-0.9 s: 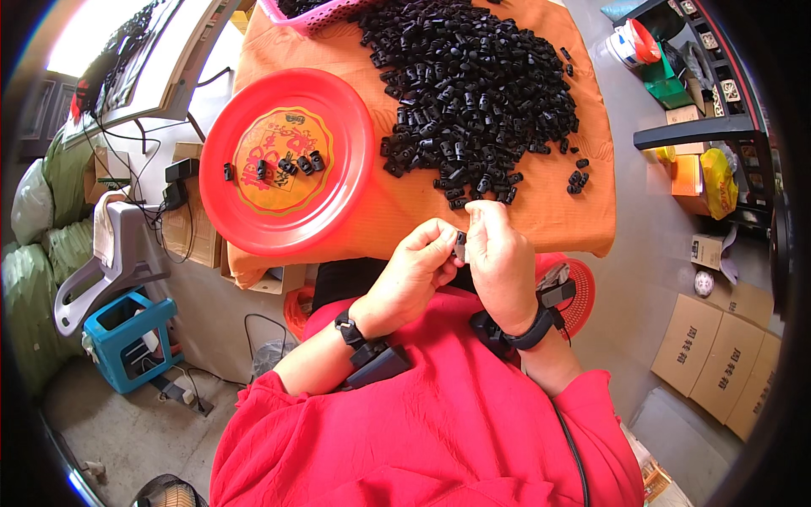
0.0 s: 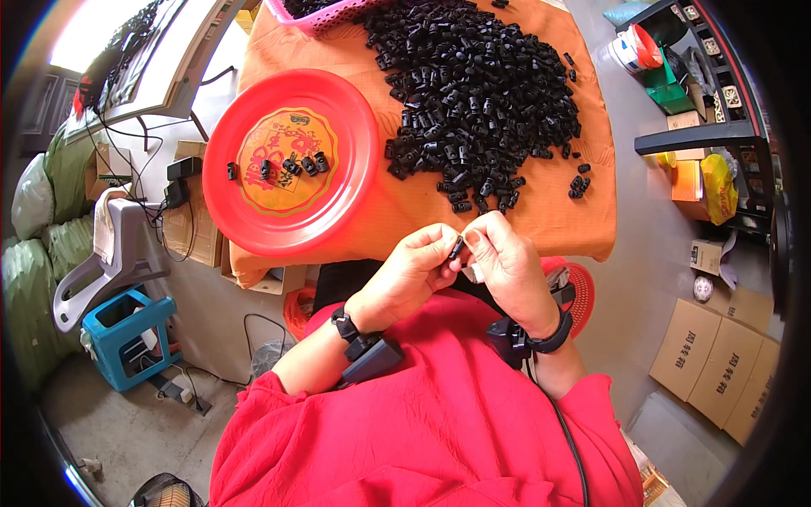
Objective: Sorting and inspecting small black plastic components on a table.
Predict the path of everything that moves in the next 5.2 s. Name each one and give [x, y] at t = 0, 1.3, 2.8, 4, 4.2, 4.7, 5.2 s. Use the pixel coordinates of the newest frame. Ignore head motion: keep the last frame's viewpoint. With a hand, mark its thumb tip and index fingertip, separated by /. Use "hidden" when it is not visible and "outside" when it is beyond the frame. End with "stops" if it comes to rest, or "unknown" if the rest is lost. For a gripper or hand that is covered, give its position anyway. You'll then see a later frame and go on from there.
small black plastic component: [456, 247] [338, 141] stops
small black plastic component: hidden hidden hidden [466, 230] [469, 232] [474, 236] [476, 244]
small metal trimming blade: [475, 271] [505, 245] [498, 251] [493, 275] [493, 279] [492, 286] [490, 277]
left hand: [452, 237]/[454, 248] [324, 162]/[315, 130] [431, 199]/[425, 160] [456, 221]/[476, 219] [456, 224]/[474, 223] [456, 225]/[468, 227] [461, 237]/[476, 244]
right hand: [468, 236]/[471, 241] [508, 210]/[507, 217] [503, 218]/[503, 222] [496, 230]/[491, 224] [492, 235]/[491, 225] [484, 249]/[490, 236] [488, 237]/[485, 234]

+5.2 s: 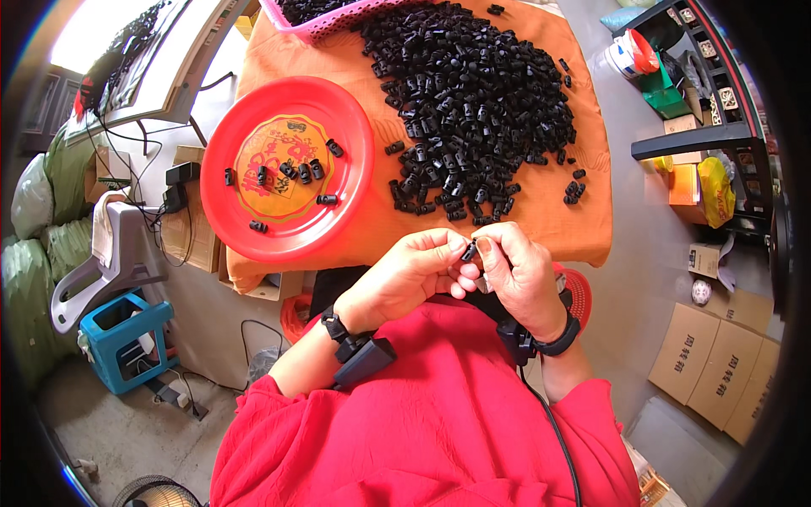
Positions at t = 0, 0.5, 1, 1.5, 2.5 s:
small metal trimming blade: [484, 284] [481, 293] [476, 300] [471, 288] [463, 267]
left hand: [456, 244]/[470, 251] [442, 230]/[462, 238] [442, 233]/[461, 245] [449, 237]/[470, 249] [453, 240]/[465, 251]
right hand: [482, 244]/[479, 241] [474, 254]/[481, 253] [468, 265]/[476, 240] [460, 269]/[467, 238] [473, 236]/[474, 218]

